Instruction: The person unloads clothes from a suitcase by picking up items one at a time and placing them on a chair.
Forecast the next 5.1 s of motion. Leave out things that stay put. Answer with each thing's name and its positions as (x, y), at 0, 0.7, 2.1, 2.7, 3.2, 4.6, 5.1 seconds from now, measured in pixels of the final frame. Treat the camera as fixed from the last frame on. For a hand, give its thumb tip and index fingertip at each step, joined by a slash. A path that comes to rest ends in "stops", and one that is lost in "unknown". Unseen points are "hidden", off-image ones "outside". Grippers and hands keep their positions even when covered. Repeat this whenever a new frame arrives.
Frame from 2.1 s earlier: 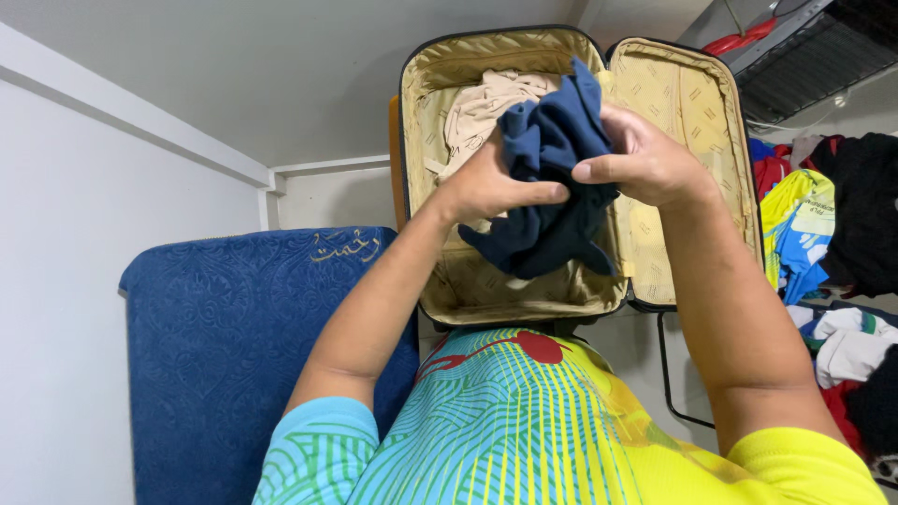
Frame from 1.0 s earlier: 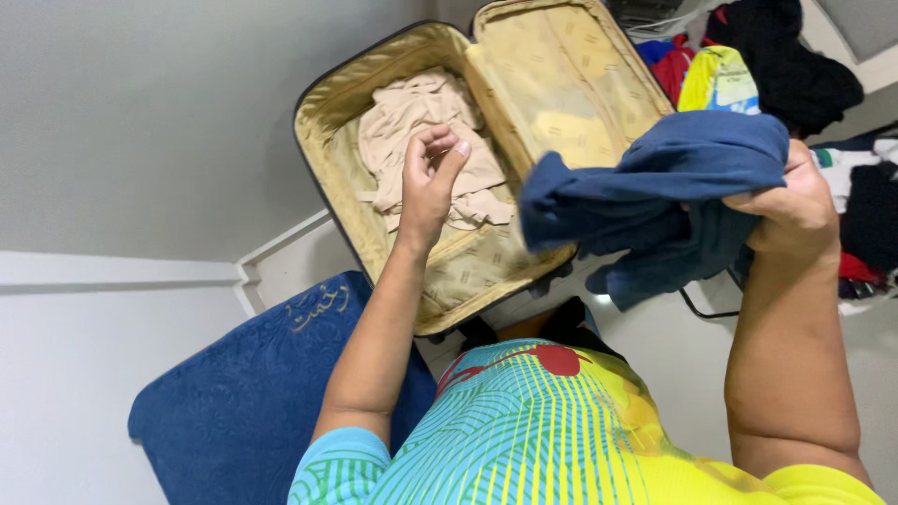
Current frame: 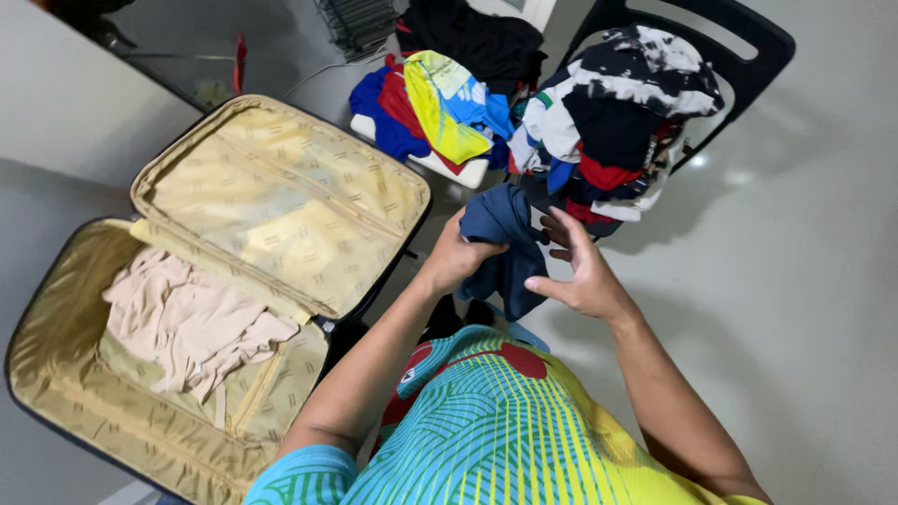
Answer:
navy blue garment: (505, 245) (595, 170) (661, 77) (597, 62) stops
left hand: (508, 247)/(503, 212) (595, 160)/(593, 139) (627, 91)/(645, 58) (595, 91)/(596, 60) (471, 132)/(465, 121) (208, 339)/(218, 343) (134, 327)/(95, 330)
right hand: (530, 285)/(552, 209) (578, 189)/(588, 169) (668, 115)/(688, 76) (670, 113)/(692, 75) (565, 151)/(561, 115) (203, 257)/(181, 236) (148, 293)/(139, 277)

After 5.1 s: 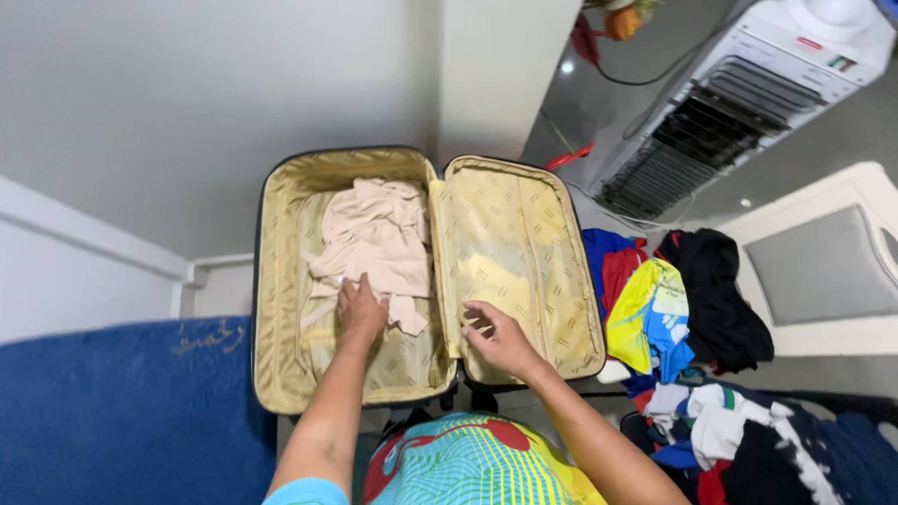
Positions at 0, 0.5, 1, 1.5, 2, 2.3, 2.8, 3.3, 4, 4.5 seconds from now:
beige printed t-shirt: (376, 250) (391, 231) (427, 264) (573, 393) (644, 489) outside outside (672, 493) (729, 496) outside
left hand: (387, 300)/(362, 273) (381, 243)/(373, 240) (493, 356)/(500, 327) (501, 390)/(516, 376) (681, 501)/(677, 478) outside (690, 472)/(698, 471) outside (712, 410)/(711, 399) outside
right hand: (466, 331)/(466, 307) (481, 339)/(491, 316) (486, 347)/(493, 324) (703, 441)/(683, 405) outside/(763, 491) outside outside outside outside outside

